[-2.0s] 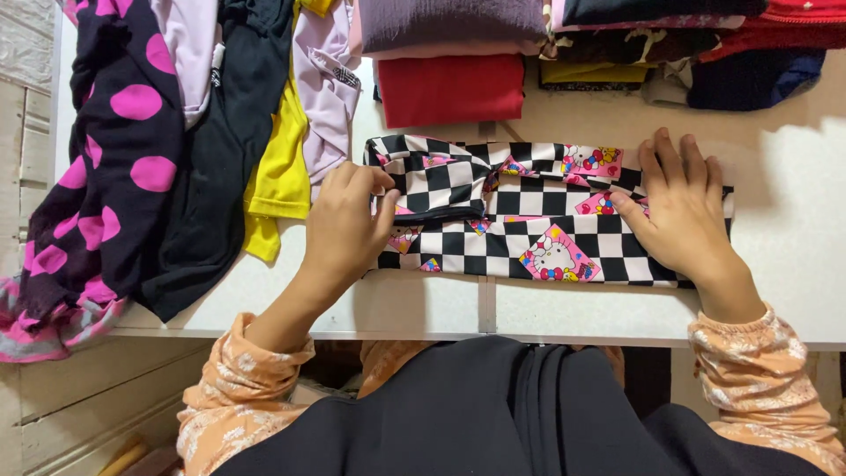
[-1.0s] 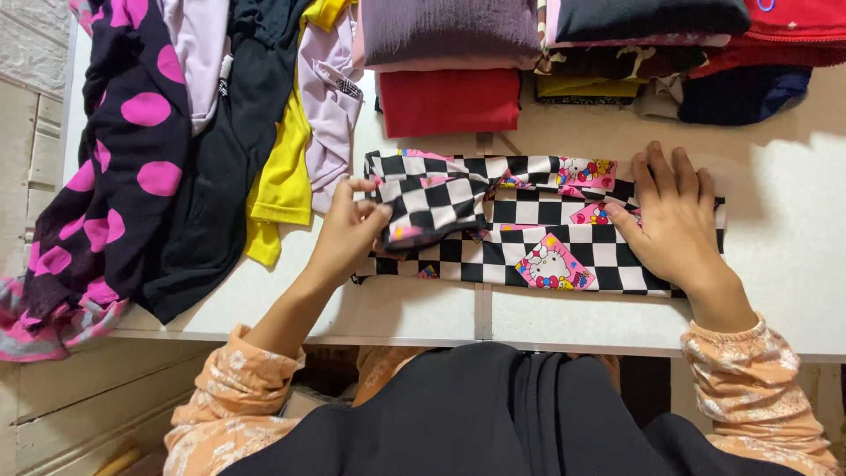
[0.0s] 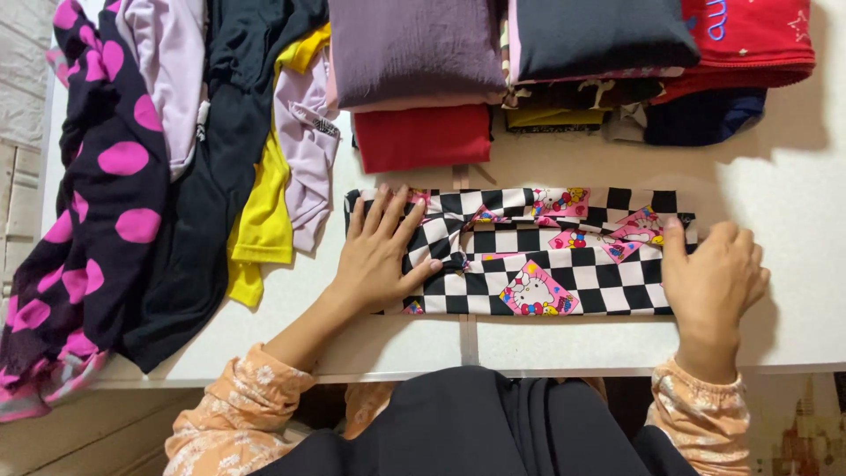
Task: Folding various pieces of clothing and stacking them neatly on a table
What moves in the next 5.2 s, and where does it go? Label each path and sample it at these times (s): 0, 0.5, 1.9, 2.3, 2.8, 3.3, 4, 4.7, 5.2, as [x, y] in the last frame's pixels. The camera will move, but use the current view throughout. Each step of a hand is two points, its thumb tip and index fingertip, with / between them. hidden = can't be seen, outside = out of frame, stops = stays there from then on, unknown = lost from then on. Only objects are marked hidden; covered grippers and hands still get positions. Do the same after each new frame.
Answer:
checkered Hello Kitty shirt: [522, 251] [527, 251] [458, 246] [457, 248] [431, 238] [416, 248] [553, 65] [592, 0] outside
left hand: [437, 261]/[423, 200] [440, 262]/[425, 205] [385, 240]/[388, 234] [405, 258]/[420, 232] [390, 216]/[430, 232] [390, 241]/[386, 253] outside/[470, 11] outside [591, 33]/outside
right hand: [672, 219]/[708, 237] [681, 217]/[693, 234] [472, 266]/[474, 221] [510, 233]/[540, 204] [471, 253]/[475, 227] [452, 309]/[467, 275] outside outside outside

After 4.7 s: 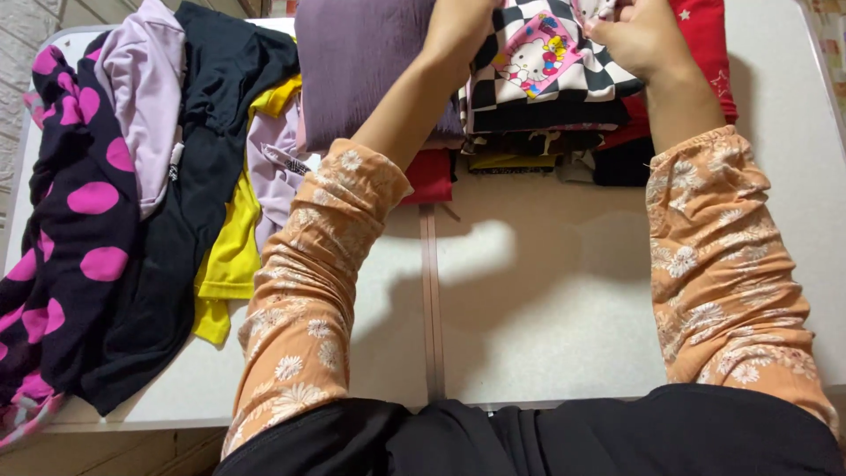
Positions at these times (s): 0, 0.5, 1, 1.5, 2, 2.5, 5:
checkered Hello Kitty shirt: [545, 50] [537, 47] [518, 54] [489, 41] [566, 65] stops
black garment with pink polka dots: [73, 231] [73, 231] [73, 231] [73, 231] [73, 231] [73, 231] [450, 219]
plain black garment: [192, 212] [192, 212] [192, 212] [192, 212] [149, 175] [101, 172] [168, 289]
pink and gray striped garment: [26, 416] [26, 416] [26, 416] [26, 416] [26, 416] [26, 416] [6, 271]
left hand: outside [547, 77]/[510, 8] [544, 113]/[490, 51] [370, 222]/[380, 195] [210, 197]/[184, 189] [128, 172]/[132, 183] [297, 226]/[295, 206]
right hand: [585, 25]/outside [519, 12]/[536, 30] [485, 21]/outside [477, 1]/outside [250, 225]/[246, 217] [240, 259]/[233, 243] [478, 220]/[458, 187]

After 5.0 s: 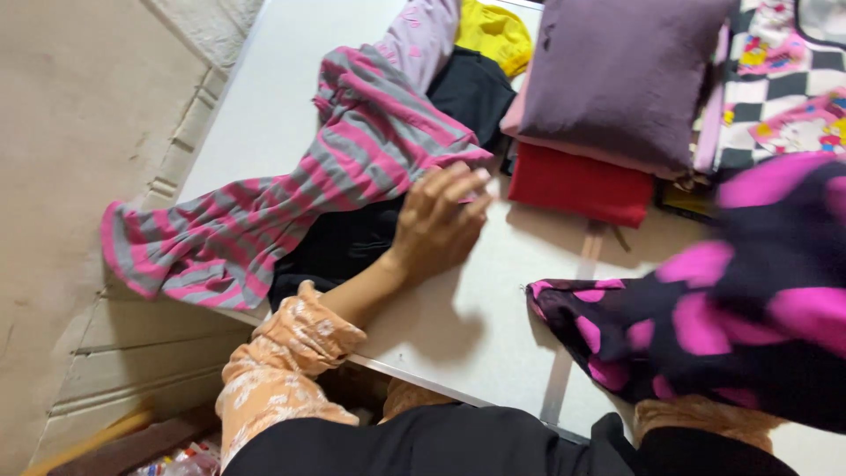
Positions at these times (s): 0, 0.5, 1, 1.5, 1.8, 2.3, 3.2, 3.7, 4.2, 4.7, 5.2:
black garment with pink polka dots: [727, 304] [568, 359] [592, 364] [580, 351] stops
pink and gray striped garment: [311, 185] [334, 192] [348, 190] stops
left hand: [486, 216]/[493, 196] [465, 203]/[449, 159] [461, 187]/[443, 152] [656, 130]/[644, 54] [651, 130]/[636, 60] [650, 130]/[633, 62] stops
right hand: [772, 323]/[734, 266] [547, 382]/[579, 348] [621, 354]/[650, 364] [739, 79]/[754, 58] [715, 70]/[720, 36] [681, 59]/[686, 60] [724, 128]/[705, 118] [704, 179]/[697, 169] [664, 216]/[685, 210] [660, 219]/[679, 213] [655, 222]/[677, 217]

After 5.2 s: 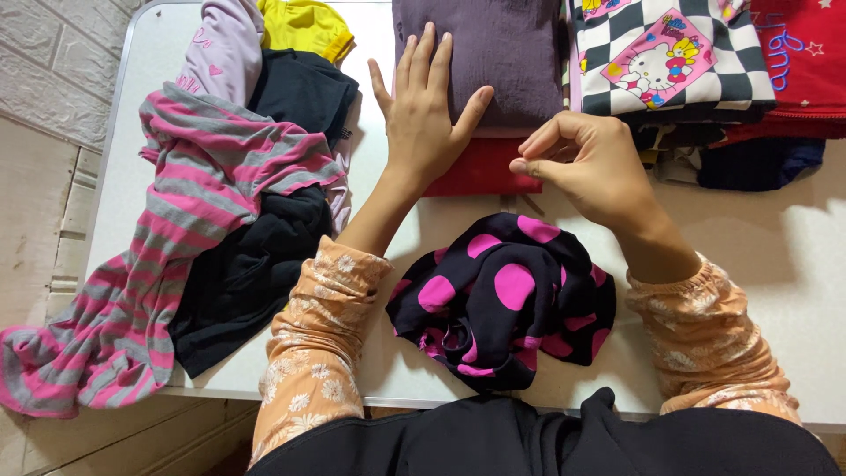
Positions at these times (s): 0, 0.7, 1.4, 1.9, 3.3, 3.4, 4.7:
black garment with pink polka dots: [502, 300] [503, 308] [549, 264] [539, 284] [518, 260] [525, 263] [526, 275]
left hand: [488, 90]/[449, 38] [517, 106]/[498, 82] [509, 236]/[528, 195] [498, 233]/[535, 194] [446, 194]/[447, 177] [489, 234]/[485, 211] [467, 243]/[476, 214]
right hand: [511, 166]/[524, 156] [523, 284]/[527, 246] [599, 269]/[585, 205] [500, 270]/[518, 233] [551, 282]/[534, 260] [551, 283]/[532, 258] [652, 214]/[576, 255]

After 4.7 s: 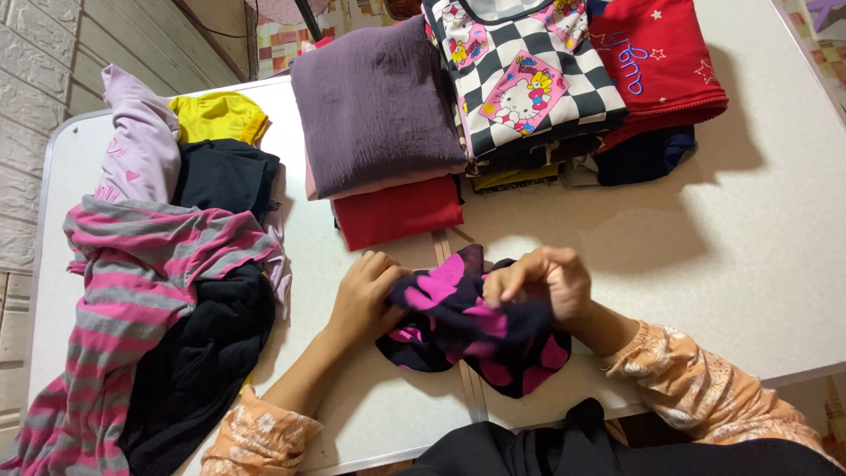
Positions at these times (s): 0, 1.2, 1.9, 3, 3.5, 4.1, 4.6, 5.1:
black garment with pink polka dots: [469, 324] [479, 293] [445, 281] [447, 287] [479, 247] [487, 227] [493, 264] [488, 269]
left hand: [408, 304]/[410, 275] [385, 276]/[385, 242] [387, 288]/[373, 287] [356, 292]/[357, 275] [317, 283]/[328, 263] [282, 264]/[258, 246] [276, 291]/[271, 272] [226, 249]/[221, 248]
right hand: [557, 247]/[502, 300] [529, 252]/[532, 243] [474, 288]/[473, 244] [504, 285]/[494, 253] [600, 180]/[584, 165] [643, 165]/[595, 162] [623, 197]/[637, 148] [523, 340]/[527, 306]

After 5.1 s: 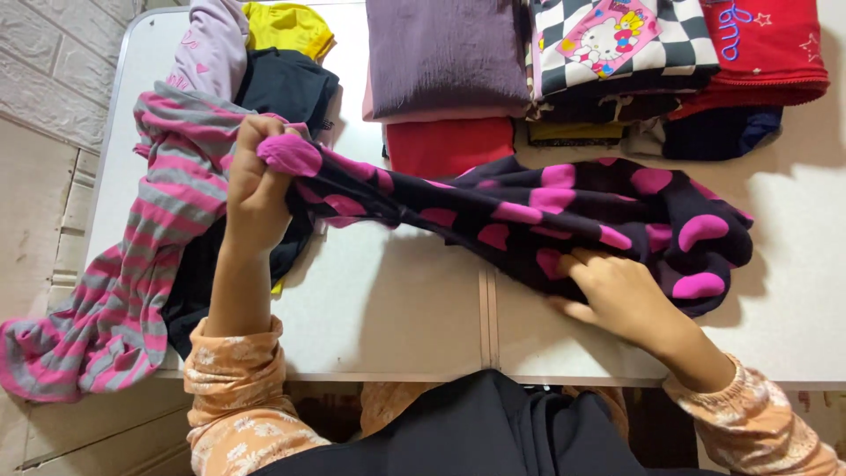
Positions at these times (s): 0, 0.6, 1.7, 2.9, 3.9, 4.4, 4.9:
black garment with pink polka dots: [542, 222] [548, 229] [533, 265] [495, 283] [488, 216] [489, 227] [490, 228]
left hand: [285, 145]/[280, 144] [354, 293]/[372, 242] [289, 308]/[318, 266] [310, 244]/[309, 231] [290, 79]/[265, 95] [362, 155]/[354, 135] [378, 189]/[362, 145]
right hand: [556, 306]/[569, 273] [665, 250]/[677, 213] [702, 296]/[662, 316] [673, 276]/[670, 259] [718, 140]/[725, 122] [572, 210]/[581, 187] [579, 206]/[599, 161]

